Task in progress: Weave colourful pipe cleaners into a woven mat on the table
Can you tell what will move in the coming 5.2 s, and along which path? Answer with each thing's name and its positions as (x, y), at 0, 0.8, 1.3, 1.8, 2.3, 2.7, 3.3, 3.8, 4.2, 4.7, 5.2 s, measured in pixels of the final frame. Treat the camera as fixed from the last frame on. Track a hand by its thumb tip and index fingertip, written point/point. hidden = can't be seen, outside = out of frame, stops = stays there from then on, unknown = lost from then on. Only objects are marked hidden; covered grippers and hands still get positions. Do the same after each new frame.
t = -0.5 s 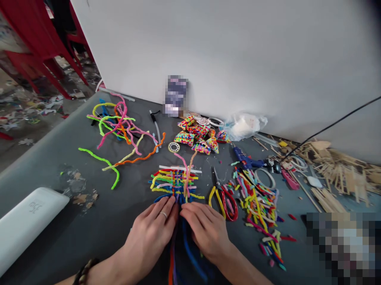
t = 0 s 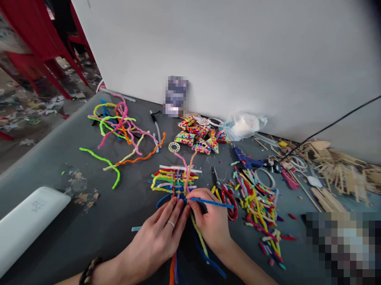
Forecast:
left hand: (176, 227)/(189, 210) (179, 226)/(192, 214) (181, 227)/(193, 214) (179, 225)/(192, 214) (168, 198)/(175, 198) (161, 202)/(175, 199) (157, 203)/(171, 203) (155, 204)/(171, 201) (157, 204)/(171, 201) (165, 211)/(175, 202) (183, 229)/(192, 217)
right hand: (193, 197)/(188, 199) (184, 181)/(185, 181) (184, 191)/(186, 188) (184, 191)/(183, 184) (181, 207)/(177, 205) (180, 212)/(177, 216) (175, 216)/(173, 219) (176, 215)/(170, 216) (176, 215)/(173, 217) (188, 208)/(179, 206) (185, 186)/(183, 187)

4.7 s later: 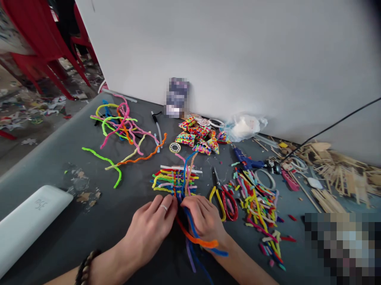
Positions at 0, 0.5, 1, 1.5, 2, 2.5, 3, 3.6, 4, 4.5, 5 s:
left hand: (166, 210)/(176, 201) (183, 228)/(192, 217) (182, 225)/(195, 215) (183, 225)/(193, 217) (178, 219)/(187, 213) (162, 197)/(171, 196) (164, 196)/(174, 191) (163, 188)/(169, 195) (159, 193)/(170, 193) (171, 208)/(176, 205) (172, 214)/(185, 203)
right hand: (189, 208)/(180, 205) (185, 186)/(184, 187) (179, 174)/(182, 179) (179, 189)/(181, 192) (175, 195)/(174, 195) (176, 206)/(176, 207) (172, 218)/(171, 214) (178, 190)/(176, 191) (176, 181)/(175, 181) (179, 180)/(180, 180) (194, 218)/(183, 209)

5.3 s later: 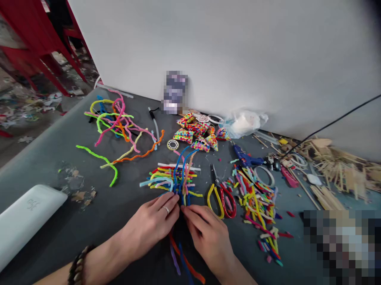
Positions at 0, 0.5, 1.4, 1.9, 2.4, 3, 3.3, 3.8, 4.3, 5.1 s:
short dark pipe cleaner: hidden hidden hidden hidden hidden hidden hidden (265, 175) (189, 192) (179, 193)
left hand: (171, 214)/(179, 207) (172, 216)/(187, 203) (183, 238)/(194, 217) (186, 231)/(196, 219) (186, 232)/(195, 219) (185, 231)/(196, 218) (185, 231)/(197, 219) (186, 231)/(196, 218) (187, 238)/(194, 216) (187, 234)/(193, 215)
right hand: (190, 215)/(179, 207) (190, 219)/(180, 210) (195, 253)/(182, 235) (247, 188)/(247, 188) unknown

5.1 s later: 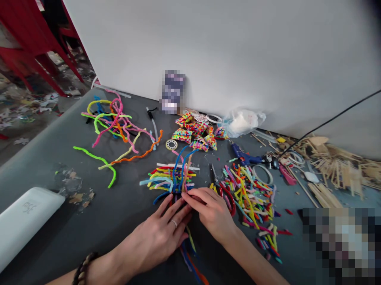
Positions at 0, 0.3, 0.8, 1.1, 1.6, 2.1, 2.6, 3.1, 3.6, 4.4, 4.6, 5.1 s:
left hand: (187, 234)/(193, 215) (184, 232)/(191, 213) (187, 240)/(192, 214) (188, 240)/(193, 214) (187, 240)/(191, 214) (189, 240)/(192, 213) (189, 241)/(191, 213) (188, 240)/(193, 209) (187, 235)/(192, 209) (183, 226)/(191, 209) (180, 227)/(191, 211) (168, 227)/(188, 207)
right hand: (196, 200)/(183, 195) (202, 199)/(189, 197) (199, 201)/(188, 198) (197, 181)/(192, 178) (185, 186)/(187, 185) (189, 184)/(186, 179) (190, 188)/(190, 192) (196, 197)/(192, 198) (195, 197)/(190, 197) (194, 199)/(189, 199) (193, 202)/(186, 200) (193, 209)/(186, 204)

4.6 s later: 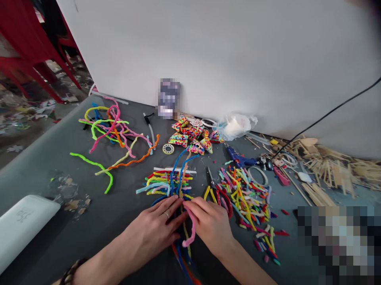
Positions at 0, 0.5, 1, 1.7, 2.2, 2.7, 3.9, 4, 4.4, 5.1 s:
left hand: (177, 231)/(188, 215) (165, 231)/(184, 211) (159, 223)/(185, 208) (162, 219)/(184, 207) (167, 219)/(184, 207) (173, 228)/(182, 206) (172, 226)/(183, 207) (172, 225)/(183, 207) (172, 227)/(182, 207) (166, 232)/(183, 224)
right hand: (190, 205)/(183, 204) (190, 213)/(183, 208) (186, 222)/(182, 224) (189, 212)/(185, 213) (190, 208)/(186, 212) (191, 216)/(191, 218) (182, 184)/(182, 186) (182, 186)/(182, 190) (186, 199)/(181, 200) (186, 216)/(176, 210)

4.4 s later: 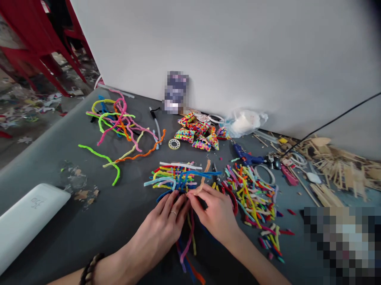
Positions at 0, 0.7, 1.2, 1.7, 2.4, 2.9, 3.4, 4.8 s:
left hand: (177, 221)/(188, 202) (171, 226)/(188, 219) (175, 219)/(188, 203) (177, 222)/(187, 203) (180, 226)/(191, 206) (178, 225)/(192, 207) (177, 224)/(190, 203) (177, 223)/(179, 210)
right hand: (192, 194)/(187, 196) (191, 211)/(181, 205) (195, 215)/(189, 222) (191, 233)/(185, 232) (199, 212)/(193, 202) (199, 215)/(190, 207) (201, 221)/(187, 213) (187, 203)/(180, 202)

